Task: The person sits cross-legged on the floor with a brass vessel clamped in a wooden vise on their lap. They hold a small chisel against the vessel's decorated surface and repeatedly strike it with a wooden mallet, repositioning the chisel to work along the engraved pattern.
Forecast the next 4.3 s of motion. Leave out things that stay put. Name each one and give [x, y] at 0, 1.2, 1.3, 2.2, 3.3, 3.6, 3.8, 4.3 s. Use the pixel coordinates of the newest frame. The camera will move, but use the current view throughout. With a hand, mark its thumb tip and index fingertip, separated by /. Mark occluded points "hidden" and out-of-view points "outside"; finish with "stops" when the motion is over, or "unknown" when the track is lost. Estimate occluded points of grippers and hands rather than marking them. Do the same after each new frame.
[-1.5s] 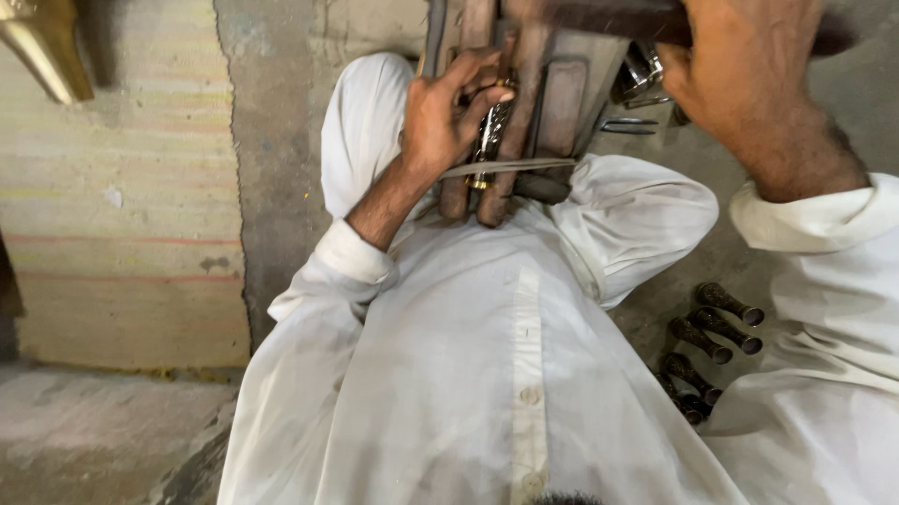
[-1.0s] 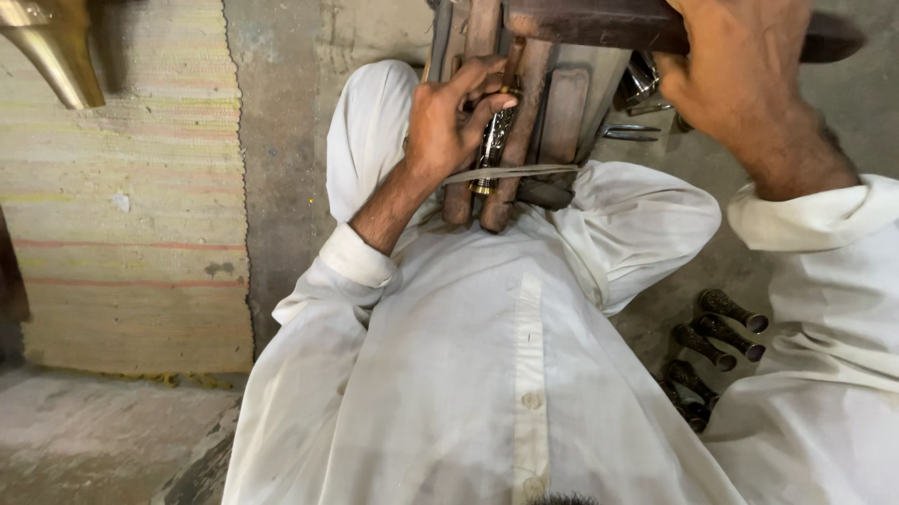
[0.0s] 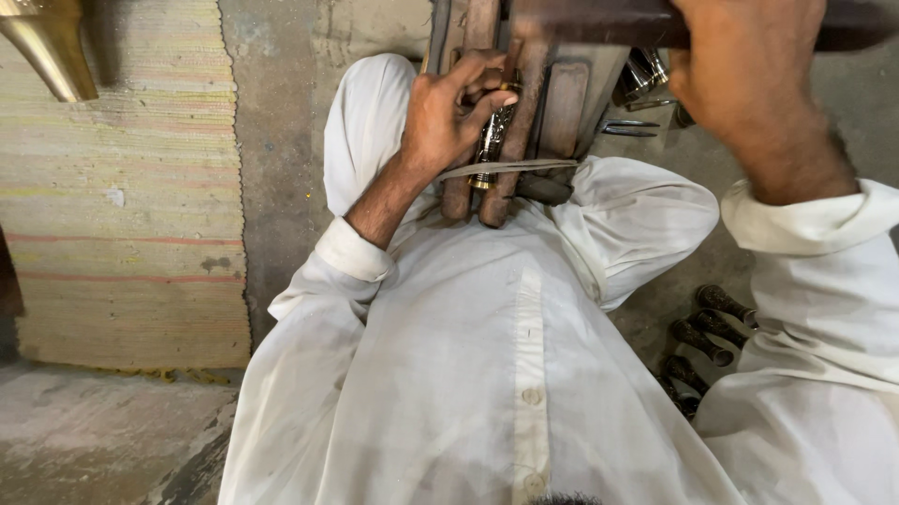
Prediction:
dark wooden mallet: [688, 21] [667, 38] [665, 23] [676, 27] [693, 49] [696, 24] [697, 24] [669, 72]
small wood-handled chisel: [511, 70] [513, 86] [514, 82] [523, 81] [524, 85] [518, 79] [520, 75] [482, 49]
left hand: [508, 97]/[499, 54] [513, 110]/[505, 68] [513, 109]/[505, 68] [518, 109]/[513, 69] [515, 109]/[515, 69] [514, 107]/[511, 66] [518, 107]/[512, 64] [497, 84]/[485, 42]
right hand: [688, 49]/[687, 16] [659, 48]/[660, 18] [657, 48]/[664, 15] [664, 49]/[683, 27] [690, 64]/[696, 38] [699, 59]/[695, 19] [703, 56]/[691, 9] [640, 103]/[661, 73]

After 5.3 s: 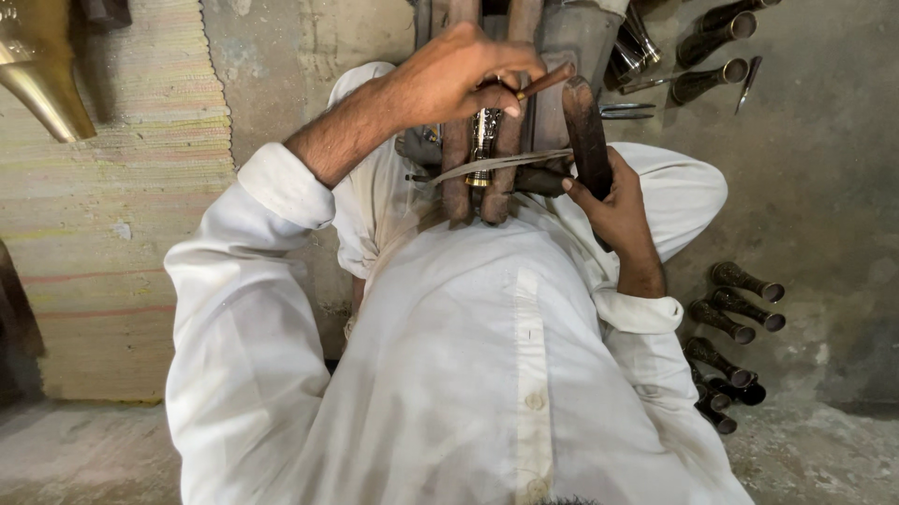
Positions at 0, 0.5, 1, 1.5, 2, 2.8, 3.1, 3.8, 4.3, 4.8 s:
dark wooden mallet: [593, 157] [604, 153] [635, 156] [654, 159] [629, 169] [632, 169] [633, 172] [498, 58] [603, 105] [627, 156]
small wood-handled chisel: [537, 87] [546, 102] [546, 108] [546, 108] [544, 112] [543, 117] [539, 117] [428, 59] [532, 87] [542, 105]
left hand: [519, 112]/[544, 76] [527, 122]/[550, 88] [524, 125]/[541, 98] [525, 126]/[538, 98] [523, 129]/[544, 101] [523, 131]/[546, 107] [520, 128]/[538, 100] [442, 87]/[434, 57] [515, 114]/[535, 74] [521, 126]/[544, 92]
right hand: [559, 177]/[572, 151] [572, 169]/[597, 145] [613, 161]/[645, 136] [613, 168]/[645, 143] [610, 170]/[640, 145] [618, 177]/[645, 153] [621, 183]/[645, 154] [460, 87]/[484, 58] [565, 111]/[572, 75] [589, 180]/[619, 155]

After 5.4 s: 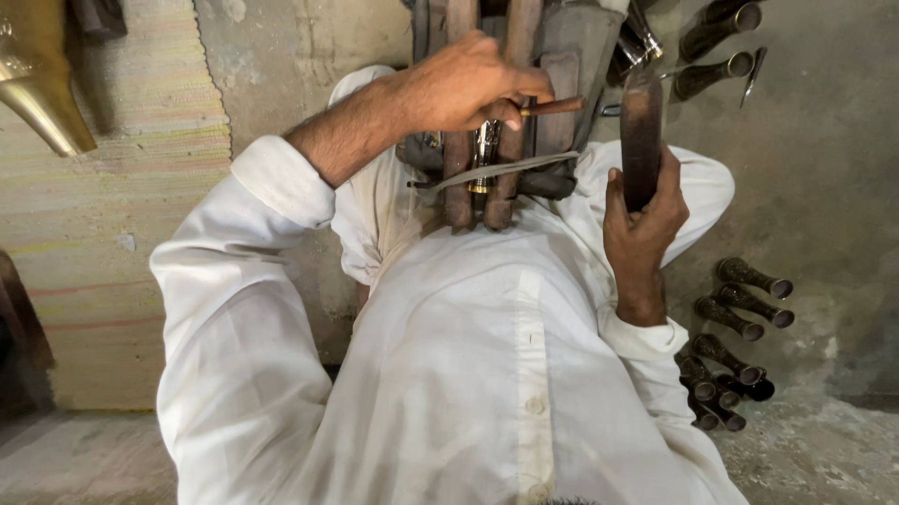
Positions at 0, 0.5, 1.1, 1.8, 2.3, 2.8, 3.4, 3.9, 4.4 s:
dark wooden mallet: [642, 157] [635, 163] [644, 172] [670, 167] [618, 168] [582, 137] [482, 41] [594, 60] [648, 76]
small wood-handled chisel: [541, 109] [540, 114] [539, 117] [542, 109] [517, 61] [427, 72] [408, 85] [508, 64] [520, 75]
left hand: [526, 128]/[545, 95] [522, 131]/[544, 101] [523, 134]/[547, 105] [522, 126]/[545, 93] [512, 91]/[517, 48] [446, 98]/[435, 65] [430, 108]/[414, 79] [499, 95]/[504, 46] [507, 103]/[517, 62]
right hand: [614, 171]/[644, 138] [621, 179]/[651, 143] [626, 185]/[656, 152] [631, 179]/[665, 149] [602, 192]/[624, 160] [548, 160]/[559, 141] [443, 76]/[485, 47] [560, 77]/[556, 47] [618, 94]/[641, 66]

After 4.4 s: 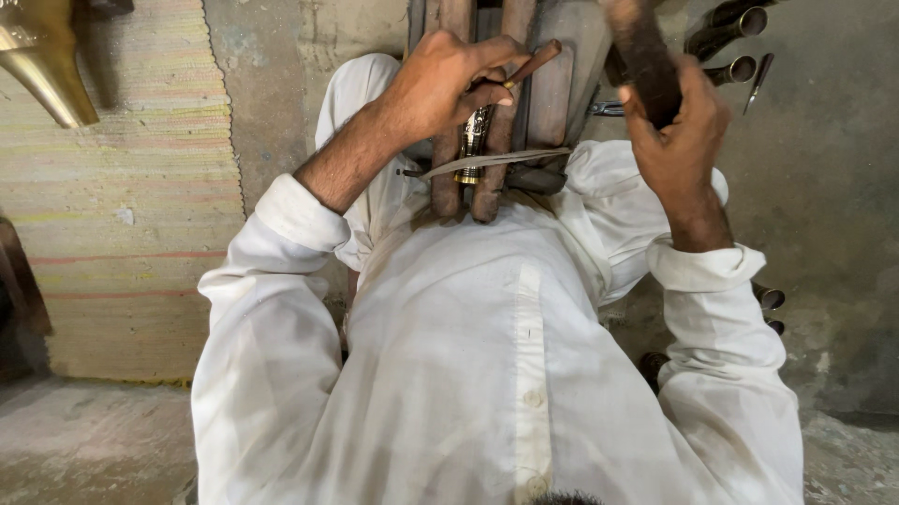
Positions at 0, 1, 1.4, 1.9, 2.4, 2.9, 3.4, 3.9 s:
dark wooden mallet: [655, 77] [690, 66] [680, 80] [672, 90] [663, 106] [647, 84] [669, 65] [681, 74]
right hand: [624, 94]/[648, 67] [654, 98]/[678, 78] [657, 102]/[681, 78] [660, 108]/[682, 85] [660, 127]/[668, 99] [620, 107]/[654, 94] [641, 89]/[667, 51] [674, 99]/[685, 52]

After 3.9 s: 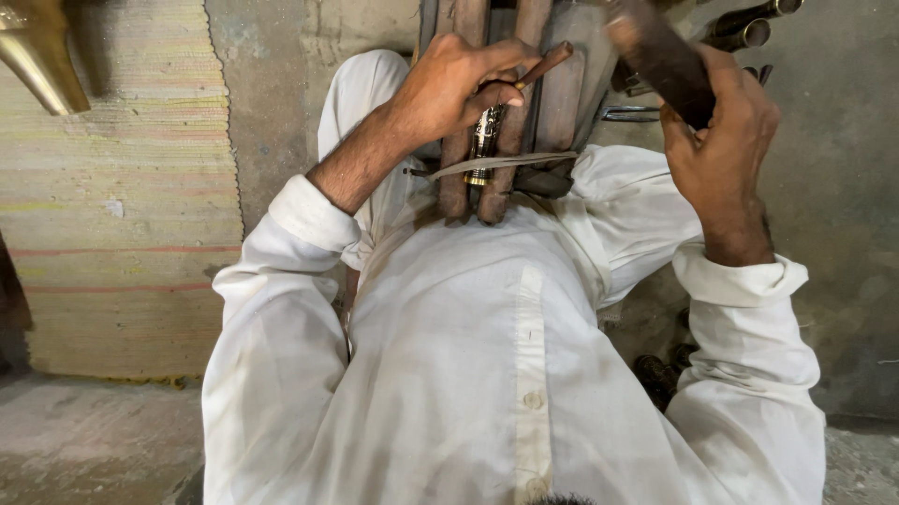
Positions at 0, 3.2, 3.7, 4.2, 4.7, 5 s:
dark wooden mallet: [681, 81] hidden hidden hidden [510, 35] [547, 34]
small wood-handled chisel: [537, 73] [502, 66] [507, 67] [469, 54] [424, 66] [470, 60]
left hand: [524, 100]/[535, 57] [508, 93]/[492, 54] [508, 99]/[495, 56] [488, 75]/[471, 40] [449, 92]/[432, 61] [481, 90]/[470, 54]

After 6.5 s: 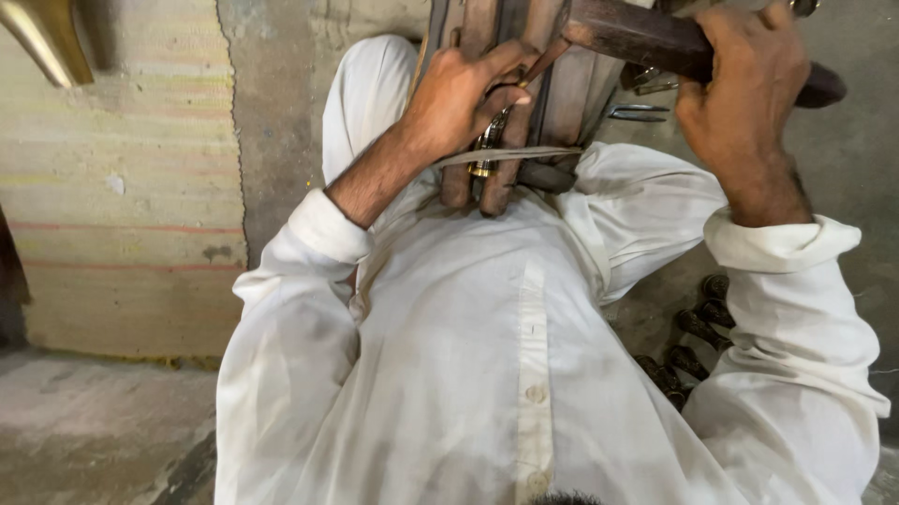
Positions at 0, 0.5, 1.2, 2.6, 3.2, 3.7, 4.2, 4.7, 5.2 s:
dark wooden mallet: [695, 53] [692, 38] [710, 34] [723, 28] [712, 43] [678, 68] [654, 69] [656, 47] [733, 29]
small wood-handled chisel: [537, 70] [533, 68] [539, 68] [540, 64] [543, 69] [537, 49] [517, 47] [529, 47] [514, 54]
left hand: [530, 95]/[532, 55] [522, 95]/[528, 55] [527, 97]/[534, 54] [532, 94]/[535, 47] [532, 94]/[542, 52] [524, 78]/[528, 31] [523, 76]/[512, 30] [526, 76]/[521, 28] [512, 76]/[503, 36]
right hand: [692, 69]/[705, 38] [686, 63]/[697, 28] [688, 56]/[706, 27] [706, 65]/[715, 29] [722, 76]/[726, 40] [647, 106]/[669, 81] [632, 99]/[660, 77] [642, 64]/[664, 35] [697, 28]/[718, 26]

